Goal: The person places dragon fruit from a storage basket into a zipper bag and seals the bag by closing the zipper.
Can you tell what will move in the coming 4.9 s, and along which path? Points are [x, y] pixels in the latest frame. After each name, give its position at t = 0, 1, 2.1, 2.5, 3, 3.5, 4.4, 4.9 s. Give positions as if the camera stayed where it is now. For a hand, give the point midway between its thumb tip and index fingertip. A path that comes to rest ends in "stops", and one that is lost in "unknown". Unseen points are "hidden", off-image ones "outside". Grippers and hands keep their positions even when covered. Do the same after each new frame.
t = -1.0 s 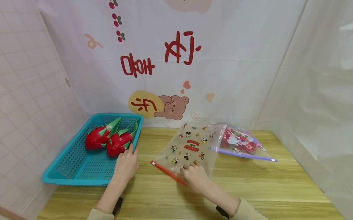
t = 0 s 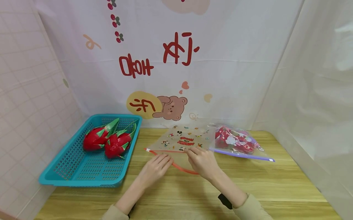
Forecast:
clear cartoon bag with orange zipper: [183, 145] [177, 147] [176, 145] stops
red dragon fruit: [117, 145] [117, 145] [117, 145] [117, 145] [117, 145] [119, 144] [120, 136] [121, 132]
left hand: [170, 162] [168, 169] [167, 169] [162, 167] [124, 135] [125, 144] [124, 137] [124, 134]
right hand: [187, 153] [193, 144] [193, 141] [192, 141] [191, 141] [192, 141] [193, 140] [194, 139]

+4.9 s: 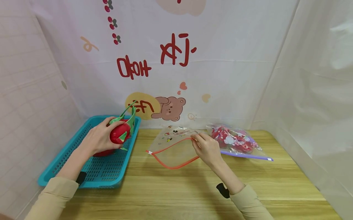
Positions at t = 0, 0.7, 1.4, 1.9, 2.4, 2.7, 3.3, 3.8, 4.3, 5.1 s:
red dragon fruit: [119, 133] [137, 150] [159, 172] [165, 177] [165, 175] [167, 174] [168, 170] [167, 168] [169, 167] [168, 165]
left hand: [122, 135] [139, 153] [163, 181] [169, 187] [170, 184] [171, 179] [174, 171] [174, 166] [176, 163] [173, 159]
right hand: [192, 139] [192, 138] [192, 138] [193, 139] [193, 140] [191, 142] [189, 145] [187, 148] [188, 150] [187, 152]

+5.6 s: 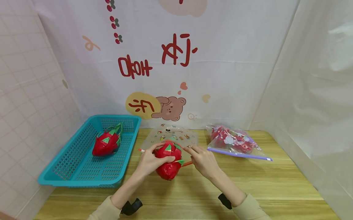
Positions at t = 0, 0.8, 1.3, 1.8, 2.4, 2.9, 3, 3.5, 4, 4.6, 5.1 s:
red dragon fruit: [168, 160] [169, 163] [172, 164] [171, 163] [168, 159] [170, 158] [170, 159] [170, 155] [169, 154] [168, 150] [166, 146]
left hand: [169, 151] [172, 158] [179, 168] [175, 171] [175, 163] [175, 163] [175, 165] [174, 163] [175, 162] [177, 155] [176, 151]

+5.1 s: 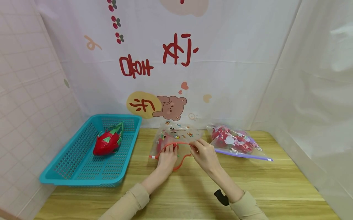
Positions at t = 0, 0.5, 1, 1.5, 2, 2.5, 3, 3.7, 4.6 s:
left hand: [177, 151] [176, 151] [177, 146] [174, 142] [174, 143] [176, 142] [175, 142] [174, 144] [174, 151]

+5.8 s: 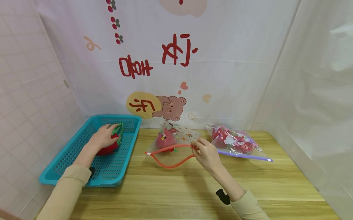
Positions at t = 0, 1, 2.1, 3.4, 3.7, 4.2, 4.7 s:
red dragon fruit: [108, 144] [106, 143] [126, 135] [159, 172] [163, 169] [167, 164] [172, 160]
left hand: [118, 132] [110, 140] [127, 136] [162, 178] [165, 175] [170, 170] [175, 165]

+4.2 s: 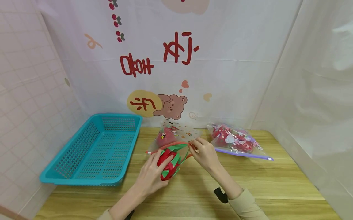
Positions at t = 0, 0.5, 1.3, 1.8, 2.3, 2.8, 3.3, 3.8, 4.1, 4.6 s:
red dragon fruit: [168, 163] [173, 158] [176, 157] [177, 154] [177, 152] [181, 153] [183, 156] [184, 155] [185, 154] [187, 154]
left hand: [171, 169] [176, 164] [181, 163] [181, 158] [181, 156] [188, 159] [187, 165] [190, 161] [191, 159] [191, 162]
right hand: [190, 146] [189, 147] [190, 147] [194, 150] [195, 149] [195, 150] [195, 150] [196, 151] [197, 151] [199, 149]

